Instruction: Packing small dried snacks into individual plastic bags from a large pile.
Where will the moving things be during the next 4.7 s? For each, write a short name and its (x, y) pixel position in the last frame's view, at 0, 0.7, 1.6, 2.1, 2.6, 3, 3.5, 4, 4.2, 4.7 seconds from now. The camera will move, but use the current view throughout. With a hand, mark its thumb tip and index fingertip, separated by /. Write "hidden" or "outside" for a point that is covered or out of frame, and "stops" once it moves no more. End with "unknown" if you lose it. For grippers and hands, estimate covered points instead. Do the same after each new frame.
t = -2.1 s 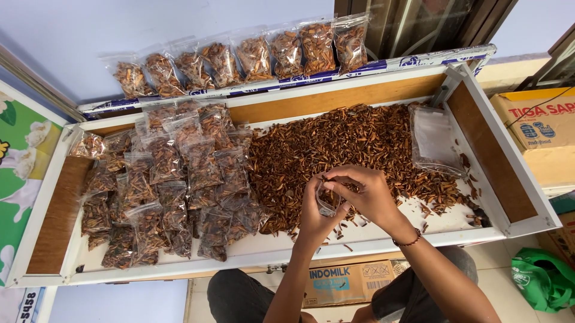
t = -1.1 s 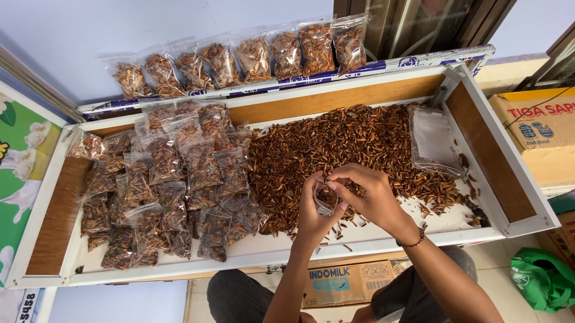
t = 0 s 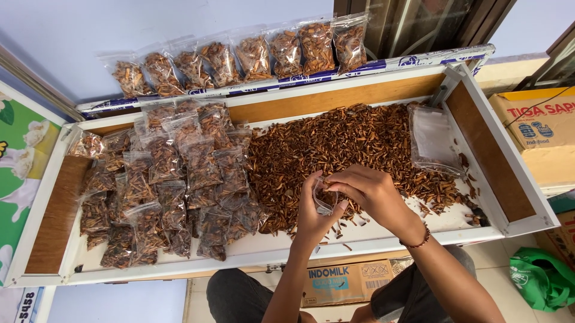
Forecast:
small clear zip bag of snacks: (325, 197) (323, 199) (303, 199) (308, 199) (306, 200) (308, 199) (323, 199) stops
handful of dried brown snacks: hidden hidden hidden hidden hidden (346, 171) (357, 186) (355, 186) stops
left hand: (346, 203)/(321, 173) (343, 204)/(318, 173) (321, 202)/(298, 177) (327, 202)/(304, 177) (324, 204)/(301, 179) (328, 202)/(305, 177) (344, 205)/(319, 176) stops
right hand: (333, 187)/(324, 181) (329, 189)/(321, 185) (331, 177)/(333, 169) (327, 183)/(328, 171) (328, 180)/(328, 174) (338, 170)/(337, 164) (340, 183)/(332, 172) (337, 188)/(331, 179) (338, 189)/(330, 180) (337, 187)/(327, 182)

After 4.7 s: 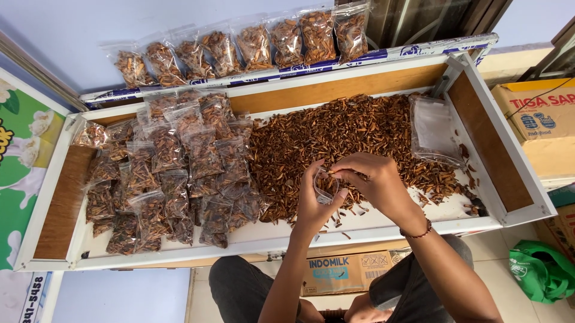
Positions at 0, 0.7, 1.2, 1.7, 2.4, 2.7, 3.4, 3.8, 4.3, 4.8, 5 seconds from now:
small clear zip bag of snacks: (325, 187) (325, 187) (325, 187) (315, 199) (321, 203) (329, 190) (334, 195) (327, 195) (330, 212) (311, 194) (315, 196)
left hand: (345, 192)/(321, 162) (346, 192)/(321, 161) (345, 193)/(321, 160) (305, 191)/(312, 153) (311, 183)/(328, 181) (343, 206)/(336, 188) (335, 205)/(337, 178) (344, 203)/(336, 177) (342, 225)/(347, 190) (327, 194)/(316, 170) (324, 211)/(313, 167)
right hand: (337, 173)/(327, 167) (342, 180)/(327, 178) (340, 181)/(318, 177) (327, 199)/(321, 171) (333, 192)/(335, 188) (343, 177)/(344, 176) (344, 171)/(344, 169) (331, 189)/(328, 180) (334, 203)/(325, 204) (334, 213)/(329, 161) (314, 237)/(318, 179)

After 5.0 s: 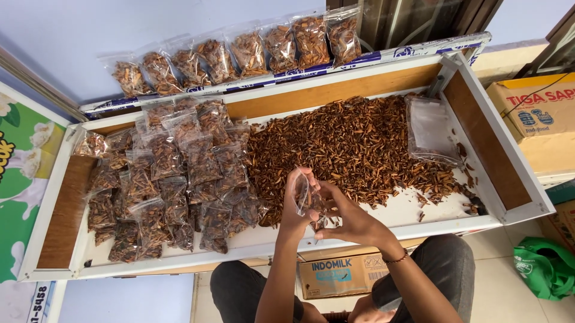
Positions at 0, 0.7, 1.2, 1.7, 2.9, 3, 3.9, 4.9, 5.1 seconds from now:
small clear zip bag of snacks: (312, 201) (295, 185) (300, 199) (299, 200) (314, 200) stops
handful of dried brown snacks: hidden hidden hidden hidden (334, 182) (335, 182) (316, 189) hidden hidden
left hand: (320, 216)/(309, 172) (312, 187)/(294, 166) (320, 209)/(299, 179) (319, 208)/(298, 180) (337, 209)/(313, 179) stops
right hand: (311, 242)/(314, 183) (344, 184)/(346, 174) (324, 147)/(323, 138) (325, 150)/(322, 144) (323, 183)/(313, 176) (323, 184)/(312, 176) (325, 190)/(309, 185) (320, 189)/(303, 185) (316, 193)/(304, 189)

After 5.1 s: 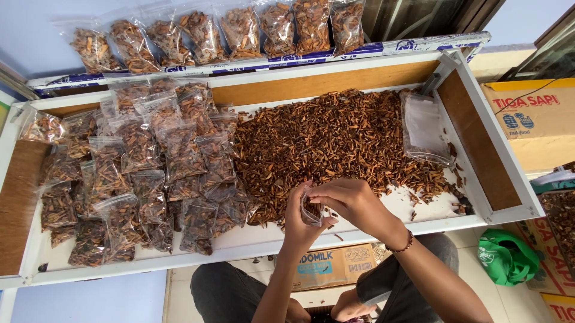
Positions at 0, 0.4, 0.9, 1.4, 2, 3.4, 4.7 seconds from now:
small clear zip bag of snacks: (312, 209) (311, 210) (304, 205) (304, 189) (302, 189) (332, 201) (322, 200)
left hand: (337, 218)/(310, 182) (337, 219)/(311, 183) (324, 213)/(302, 181) (322, 193)/(302, 167) (327, 200)/(300, 168) (355, 205)/(330, 172) (351, 219)/(319, 176)
right hand: (319, 200)/(307, 196) (314, 203)/(308, 201) (360, 139)/(355, 133) (352, 130)/(362, 119) (356, 127)/(357, 123) (342, 202)/(337, 194) (364, 147)/(359, 140)

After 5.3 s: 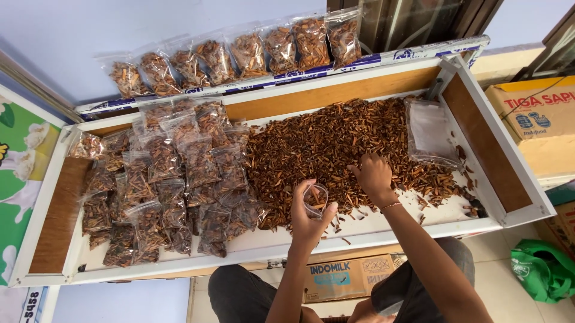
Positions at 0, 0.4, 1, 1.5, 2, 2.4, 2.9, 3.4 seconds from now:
small clear zip bag of snacks: (314, 201) (315, 199) (318, 198) (334, 197) (332, 198) (333, 198) (325, 198) (311, 195)
handful of dried brown snacks: hidden hidden (370, 157) (357, 180) (355, 186) (358, 187) hidden hidden
left hand: (336, 206)/(315, 182) (333, 205)/(313, 181) (338, 205)/(318, 181) (355, 201)/(333, 175) (353, 202)/(333, 174) (354, 203)/(332, 174) (347, 204)/(326, 178) (328, 199)/(312, 177)
right hand: (350, 169)/(364, 166) (353, 170)/(358, 163) (360, 156)/(360, 149) (336, 182)/(329, 172) (333, 189)/(324, 178) (339, 189)/(328, 180) (357, 151)/(348, 147) (359, 131)/(360, 123)

